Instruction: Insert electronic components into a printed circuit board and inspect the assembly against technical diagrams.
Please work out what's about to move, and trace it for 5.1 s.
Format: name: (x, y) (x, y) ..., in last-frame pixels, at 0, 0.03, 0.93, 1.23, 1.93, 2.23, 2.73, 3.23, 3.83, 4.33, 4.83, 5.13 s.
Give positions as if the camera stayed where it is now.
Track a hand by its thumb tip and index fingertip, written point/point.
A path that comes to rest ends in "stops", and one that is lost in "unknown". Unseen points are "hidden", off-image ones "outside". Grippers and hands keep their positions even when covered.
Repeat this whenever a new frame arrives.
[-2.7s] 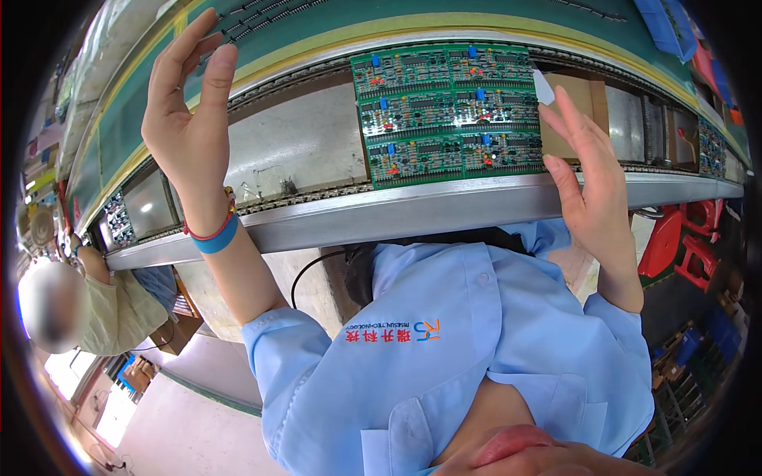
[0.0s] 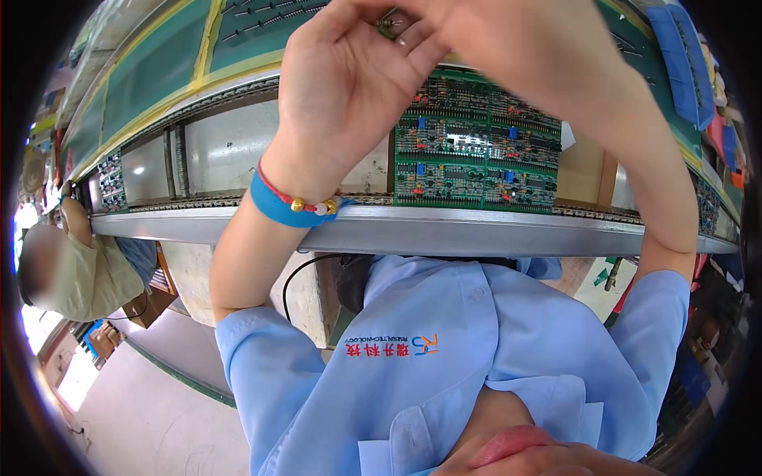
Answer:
handful of small green components: (388, 24) (392, 25) hidden hidden hidden (441, 87) hidden hidden hidden hidden hidden hidden
small green component: hidden hidden (523, 95) (544, 89) (521, 110) hidden hidden hidden hidden hidden hidden hidden
small green component: hidden hidden hidden hidden hidden hidden (484, 56) (482, 56) (492, 78) (506, 81) (524, 70) (450, 92)
left hand: outside outside (495, 108)/(493, 92) (490, 88)/(490, 80) (435, 34)/(468, 52) (438, 41)/(467, 55) (460, 53)/(486, 85) (461, 52)/(473, 83) (479, 77)/(481, 102) (487, 80)/(483, 98) (483, 73)/(491, 103) (419, 72)/(433, 98)
right hand: outside outside (529, 104)/(531, 86) (544, 102)/(544, 83) (538, 110)/(534, 99) (535, 114)/(531, 99) (535, 118)/(529, 104) (535, 114)/(528, 100) (524, 94)/(508, 69) (514, 88)/(508, 69) (534, 67)/(526, 44) (461, 89)/(461, 79)

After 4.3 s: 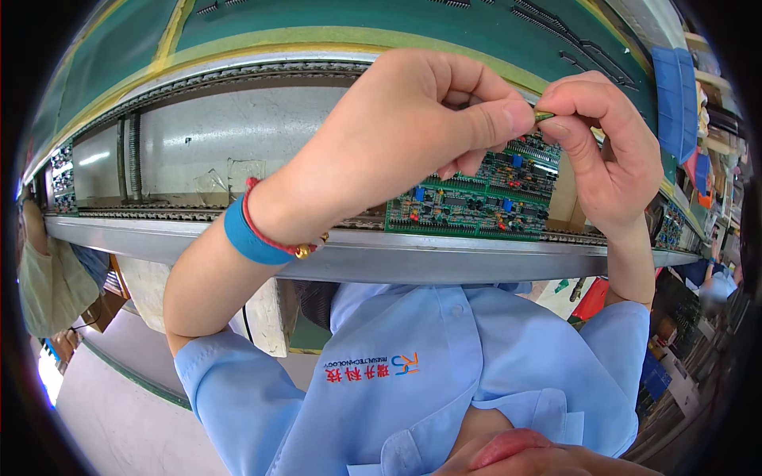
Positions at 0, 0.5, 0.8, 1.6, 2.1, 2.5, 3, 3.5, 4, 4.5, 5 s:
small green component: (543, 115) (590, 125) (467, 110) hidden hidden hidden hidden hidden hidden hidden hidden
small green component: hidden hidden hidden hidden hidden hidden (525, 82) (545, 99) hidden hidden hidden
left hand: (532, 115)/(510, 127) (551, 118)/(540, 147) (483, 98)/(482, 129) (499, 58)/(494, 79) (480, 44)/(474, 60) (477, 27)/(470, 40) (490, 75)/(494, 59) (466, 78)/(489, 55) (408, 81)/(407, 65) (406, 80)/(409, 63) (399, 81)/(403, 64)
right hand: (547, 124)/(547, 103) (594, 121)/(596, 97) (479, 108)/(485, 99) (489, 114)/(464, 100) (475, 113)/(438, 77) (500, 84)/(470, 54) (517, 93)/(526, 72) (537, 103)/(554, 91) (453, 157)/(457, 151) (458, 162)/(454, 146) (458, 162)/(450, 145)

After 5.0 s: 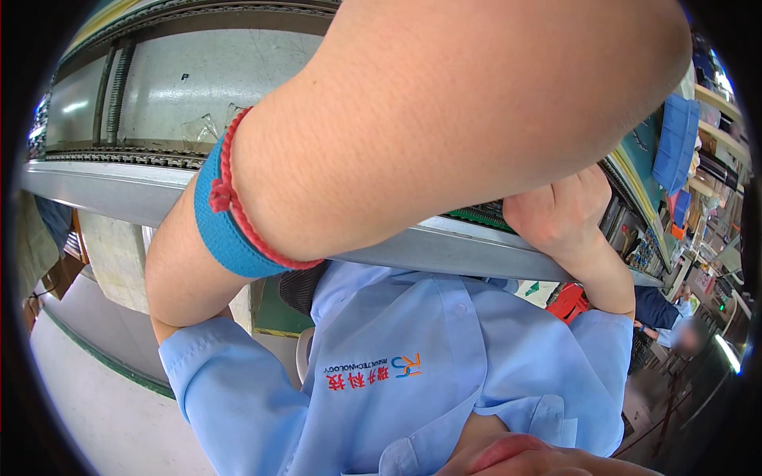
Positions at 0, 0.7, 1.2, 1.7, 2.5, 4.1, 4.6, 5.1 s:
left hand: (510, 60)/(509, 45) (489, 58)/(490, 44) (487, 60)/(488, 45) (487, 60)/(492, 49) (483, 63)/(490, 51) (607, 353)/(544, 314) unknown
right hand: (509, 154)/(512, 136) (518, 172)/(518, 141) (517, 163)/(517, 146) (517, 155)/(521, 144) (515, 160)/(512, 130) (655, 231)/(670, 203) (635, 455)/(647, 456) (613, 464)/(623, 456)

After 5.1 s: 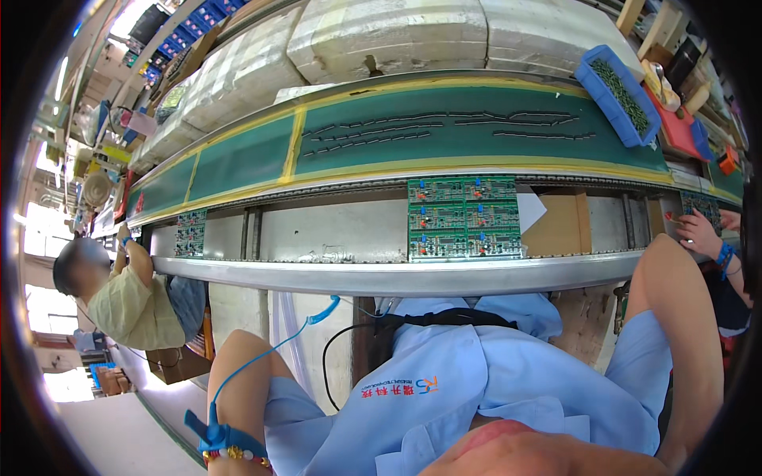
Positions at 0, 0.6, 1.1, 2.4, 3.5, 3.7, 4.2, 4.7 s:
small green component: hidden hidden hidden (455, 165) (431, 249) (430, 254) hidden hidden
left hand: outside (524, 397)/(538, 389) (515, 364)/(470, 330) (445, 177)/(448, 160) (410, 156)/(405, 154) (412, 164)/(404, 163) (415, 160)/(408, 159) (410, 154)/(404, 154)
right hand: (669, 427)/(683, 408) (634, 87)/(634, 72) (617, 91)/(618, 88) (464, 166)/(452, 155) (445, 249)/(434, 241) (445, 253)/(431, 245) (443, 257)/(432, 247) (441, 281)/(415, 261)

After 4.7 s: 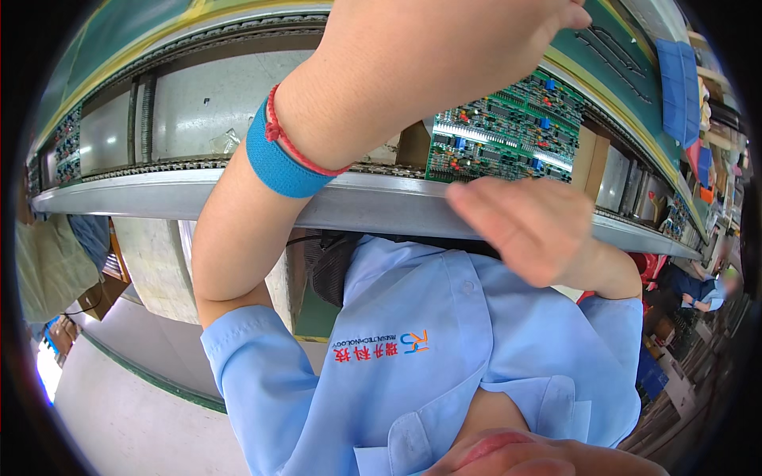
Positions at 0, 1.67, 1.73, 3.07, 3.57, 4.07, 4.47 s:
green circuit board panel: (505, 131) (672, 248) hidden hidden hidden hidden hidden
green circuit board panel: (68, 145) (68, 145) (68, 145) (118, 109) (205, 91) (430, 101) (470, 133)
stapled paper sheets with diagram: hidden (117, 13) (117, 13) (117, 13) (117, 13) (117, 13) outside
left hand: (580, 17)/(557, 5) outside outside (70, 164)/(83, 157) (117, 136)/(134, 134) (361, 142)/(320, 139) unknown
right hand: (488, 219)/(465, 183) (640, 214)/(643, 204) (644, 214)/(647, 207) unknown

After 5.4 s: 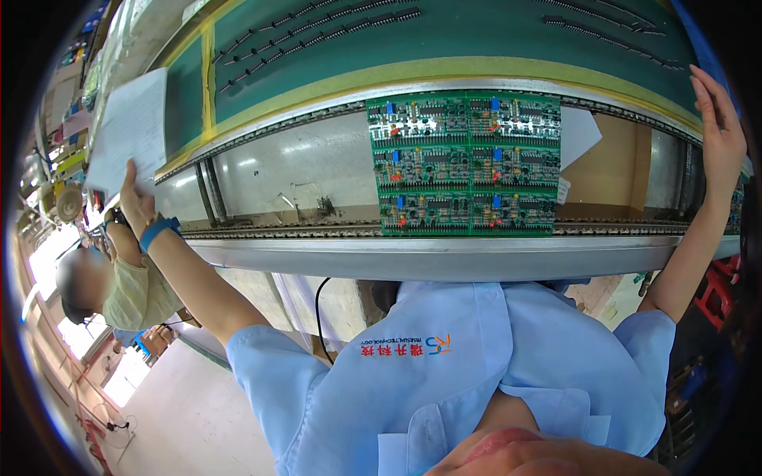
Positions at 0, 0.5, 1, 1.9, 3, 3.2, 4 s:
stapled paper sheets with diagram: (129, 137) (171, 111) outside outside (456, 35) (458, 29) (486, 40)
left hand: (135, 163)/(139, 163) (110, 229)/(91, 188) (343, 109)/(322, 39) (442, 153)/(430, 87) unknown
right hand: (698, 84)/(693, 64) (668, 85)/(671, 30) (649, 188)/(632, 84) (702, 115)/(689, 62) (584, 222)/(574, 170) (573, 236)/(562, 188) (551, 246)/(541, 205)

